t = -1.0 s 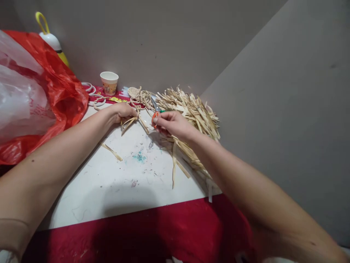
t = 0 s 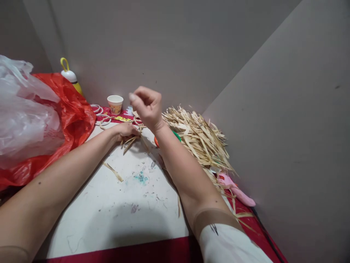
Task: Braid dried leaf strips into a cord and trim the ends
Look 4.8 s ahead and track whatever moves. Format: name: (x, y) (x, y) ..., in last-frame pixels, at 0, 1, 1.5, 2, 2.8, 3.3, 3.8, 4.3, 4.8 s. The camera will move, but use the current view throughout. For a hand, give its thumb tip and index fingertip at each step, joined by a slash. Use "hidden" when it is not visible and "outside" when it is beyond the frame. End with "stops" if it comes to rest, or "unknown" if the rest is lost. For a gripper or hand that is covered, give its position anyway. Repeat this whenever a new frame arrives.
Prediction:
right hand: (129, 92)/(133, 105) (141, 128)/(139, 127) (140, 124)/(139, 123) (135, 120)/(135, 125) (140, 127)/(138, 125) (139, 127)/(139, 126) (140, 125)/(139, 123) stops

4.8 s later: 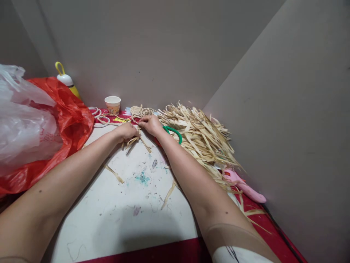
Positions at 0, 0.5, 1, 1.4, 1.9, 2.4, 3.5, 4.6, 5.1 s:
right hand: (139, 124)/(137, 125) (142, 126)/(140, 124) (139, 126)/(138, 126) (138, 126)/(138, 126) (138, 126)/(138, 126) (138, 127)/(138, 126) (138, 127)/(139, 127) (142, 90)/(147, 101) (141, 132)/(137, 130)

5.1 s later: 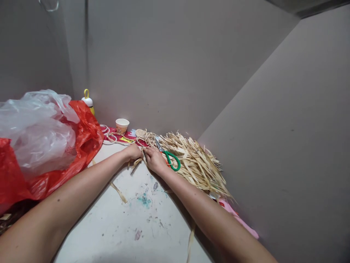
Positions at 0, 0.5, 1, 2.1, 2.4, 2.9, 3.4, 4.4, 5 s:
right hand: (146, 153)/(142, 150) (146, 151)/(143, 147) (144, 147)/(143, 147) (145, 145)/(145, 146) (147, 148)/(148, 152) (141, 152)/(142, 159) (141, 153)/(143, 158) (144, 148)/(144, 147) (146, 145)/(145, 147)

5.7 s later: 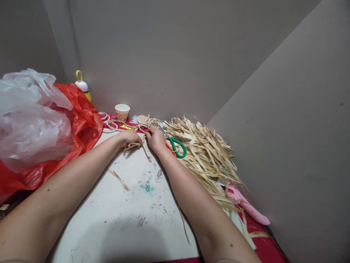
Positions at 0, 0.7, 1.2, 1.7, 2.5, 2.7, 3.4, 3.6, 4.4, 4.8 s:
left hand: (142, 145)/(141, 145) (142, 145)/(141, 145) (143, 145)/(141, 145) (143, 144)/(142, 144) (141, 145)/(141, 145) (142, 144)/(140, 145) (141, 144)/(141, 144) (141, 144)/(141, 144) (142, 145)/(141, 145) (140, 138)/(138, 138)
right hand: (147, 133)/(145, 134) (146, 133)/(145, 134) (147, 134)/(145, 132) (149, 135)/(146, 137) (147, 137)/(144, 135) (147, 137)/(144, 135) (146, 138)/(142, 136) (146, 137)/(142, 136) (146, 134)/(144, 134) (152, 127)/(152, 129)

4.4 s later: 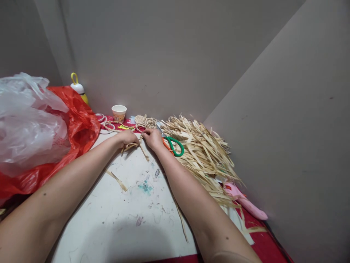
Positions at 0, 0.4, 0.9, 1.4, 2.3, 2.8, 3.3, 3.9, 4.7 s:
braided leaf cord: (139, 136) (142, 135) (143, 136) (146, 134) (140, 129) (136, 128) (130, 130) (136, 128) (152, 129)
left hand: (139, 145)/(138, 145) (137, 138)/(135, 139) (137, 142)/(135, 143) (136, 139)/(135, 140) (126, 133)/(124, 132) (126, 133)/(123, 132) (124, 135)/(122, 135) (112, 129)/(113, 124) (147, 134)/(148, 129)
right hand: (143, 134)/(141, 134) (149, 127)/(148, 129) (148, 131)/(147, 131) (149, 129)/(149, 130) (149, 130)/(149, 131) (146, 134)/(144, 134) (145, 133)/(145, 135) (145, 131)/(145, 133) (148, 129)/(148, 130)

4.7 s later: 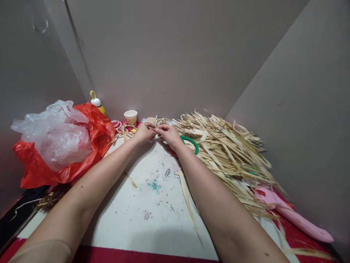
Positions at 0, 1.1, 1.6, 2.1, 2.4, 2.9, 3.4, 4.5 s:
braided leaf cord: (153, 130) (133, 138) (142, 131) (143, 131) (148, 126) (141, 127) (141, 127) (149, 127)
hammer with dark handle: hidden hidden hidden (172, 145) (191, 163) (183, 118) (213, 75) (192, 154)
left hand: (156, 134)/(157, 130) (143, 141)/(144, 141) (145, 137)/(145, 137) (147, 134)/(146, 135) (154, 132)/(150, 131) (187, 145)/(186, 144) (232, 205)/(238, 201) (154, 133)/(155, 133)

